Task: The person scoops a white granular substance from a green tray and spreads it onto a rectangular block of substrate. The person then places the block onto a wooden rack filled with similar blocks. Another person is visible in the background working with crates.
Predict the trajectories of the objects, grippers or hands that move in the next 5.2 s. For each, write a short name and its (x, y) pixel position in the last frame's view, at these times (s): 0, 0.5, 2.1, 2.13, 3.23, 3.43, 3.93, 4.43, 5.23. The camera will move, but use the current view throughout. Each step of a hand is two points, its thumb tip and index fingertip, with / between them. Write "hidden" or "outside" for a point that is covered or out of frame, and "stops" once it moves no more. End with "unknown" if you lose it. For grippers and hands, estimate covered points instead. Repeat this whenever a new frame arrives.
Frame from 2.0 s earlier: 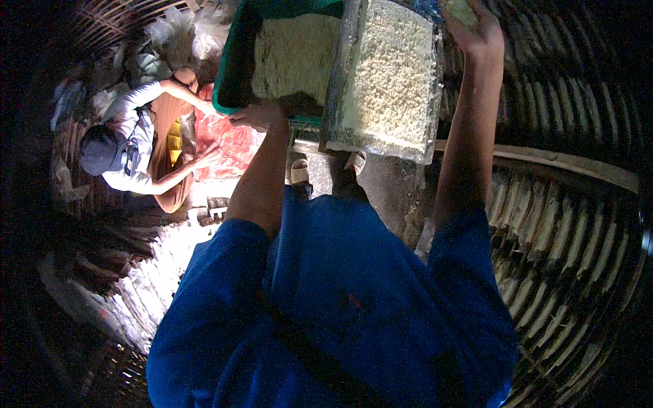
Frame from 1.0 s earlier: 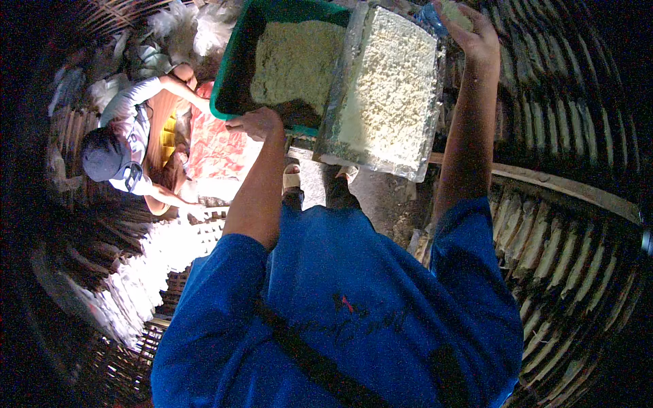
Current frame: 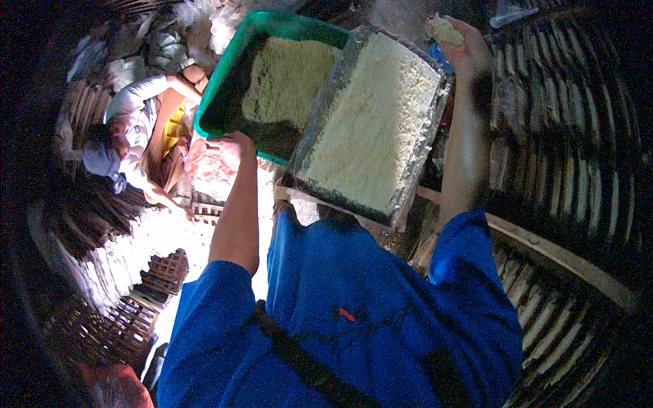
left hand: (224, 136)/(205, 140) (222, 139)/(205, 145) (229, 133)/(208, 140) (228, 134)/(207, 141) (230, 132)/(208, 136) (233, 134)/(208, 142) (238, 134)/(214, 142) stops
right hand: (457, 21)/(445, 13) (461, 22)/(448, 13) (502, 101)/(489, 88) (500, 97)/(488, 84) (480, 45)/(468, 38) (481, 43)/(467, 34) (486, 85)/(474, 75) (463, 125)/(446, 114) (406, 137)/(402, 120)

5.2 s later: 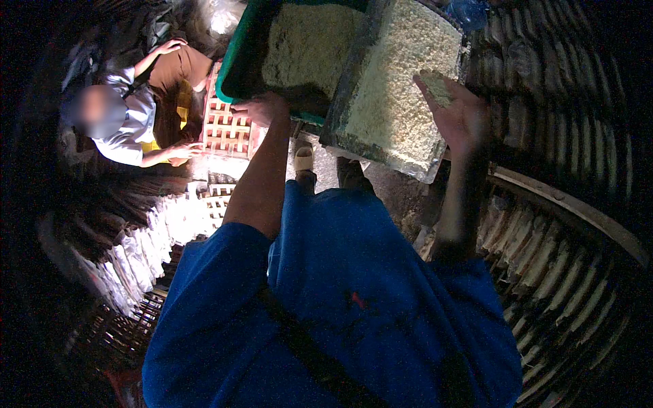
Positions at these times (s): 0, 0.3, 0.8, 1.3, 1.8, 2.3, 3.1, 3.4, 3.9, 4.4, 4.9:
left hand: (259, 95)/(233, 102) (260, 96)/(232, 108) (262, 94)/(232, 105) (255, 95)/(228, 98) (254, 92)/(223, 107) (259, 90)/(227, 107) (251, 95)/(223, 102) (255, 95)/(225, 106) (244, 99)/(219, 110) (237, 102)/(216, 112) (240, 100)/(222, 109)
right hand: (448, 85)/(440, 70) (426, 81)/(419, 72) (413, 98)/(422, 88) (394, 139)/(388, 129) (420, 154)/(404, 141) (455, 234)/(447, 181) (482, 138)/(468, 123) (503, 107)/(494, 93) (499, 83)/(487, 76) (479, 48)/(479, 36) (512, 30)/(496, 18)

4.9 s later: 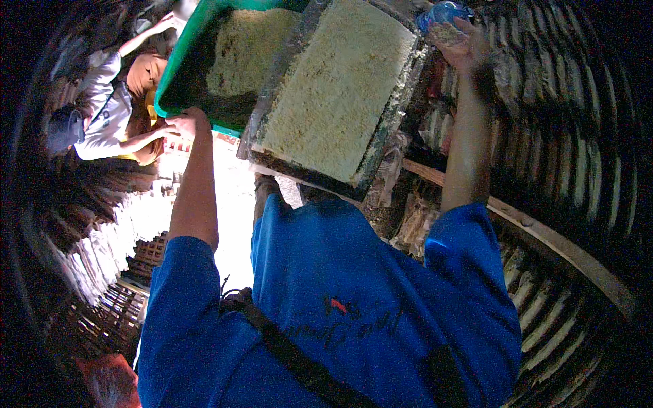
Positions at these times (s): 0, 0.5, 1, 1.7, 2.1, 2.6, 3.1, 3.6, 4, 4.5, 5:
green plastic tray: (233, 59) (227, 60) (234, 60) (231, 57) (233, 56) (221, 48) (250, 59) (247, 61) (246, 59) (246, 59) (241, 58)
left hand: (187, 109)/(171, 118) (187, 112)/(166, 123) (195, 112)/(173, 122) (209, 109)/(189, 122) (212, 106)/(195, 124) (205, 92)/(184, 118) (221, 116)/(193, 125) (222, 114)/(193, 120) (216, 110)/(191, 119) (213, 109)/(186, 119) (204, 106)/(178, 114)
right hand: (466, 25)/(449, 14) (472, 19)/(452, 6) (410, 3)/outside (269, 56)/(281, 34) (272, 62)/(294, 47) (252, 61)/(274, 50) (242, 46)/(265, 37) (347, 55)/(359, 48) (413, 47)/(403, 35) (442, 21)/(430, 10) (406, 96)/(396, 75)

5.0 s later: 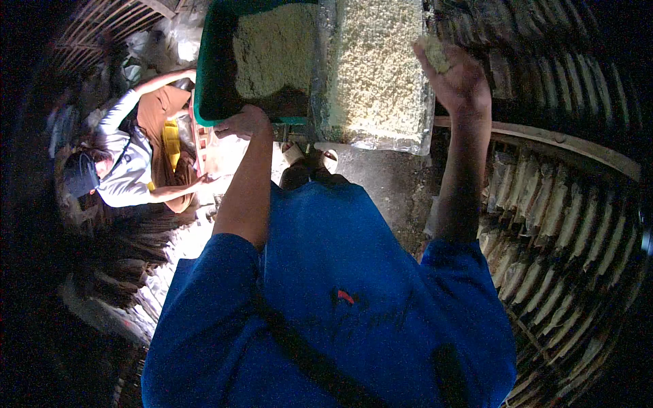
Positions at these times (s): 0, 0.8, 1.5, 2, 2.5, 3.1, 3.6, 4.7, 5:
right hand: (450, 48)/(433, 34) (399, 90)/(394, 85) (422, 109)/(406, 99) (420, 120)/(406, 110) (443, 137)/(432, 126) (443, 141)/(433, 130) (470, 129)/(457, 112) outside outside

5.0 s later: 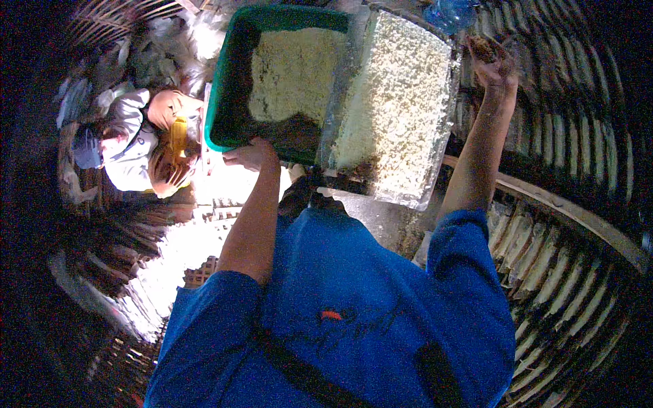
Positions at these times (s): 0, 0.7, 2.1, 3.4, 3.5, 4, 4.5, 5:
right hand: (494, 49)/(485, 36) (501, 52)/(495, 39) (465, 18)/(451, 9) (428, 88)/(427, 74) (427, 93)/(425, 77) (399, 156)/(396, 148) (389, 173)/(387, 163) (374, 175)/(372, 163)

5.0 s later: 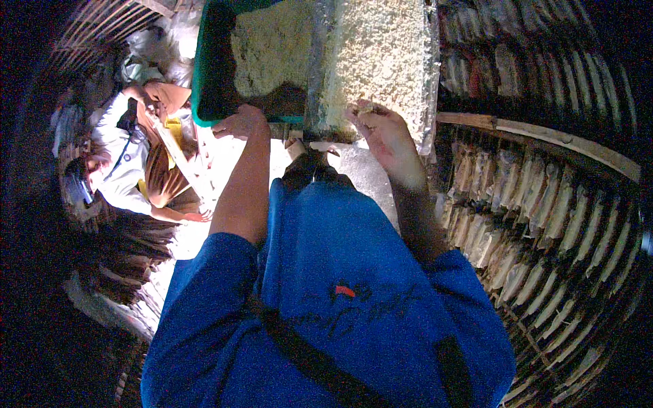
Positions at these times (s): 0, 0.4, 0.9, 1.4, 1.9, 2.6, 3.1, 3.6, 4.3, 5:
right hand: (365, 117)/(360, 106) (406, 126)/(402, 115) (453, 60)/(444, 48) (470, 7)/outside (470, 29)/(456, 17) outside outside outside outside (471, 4)/outside

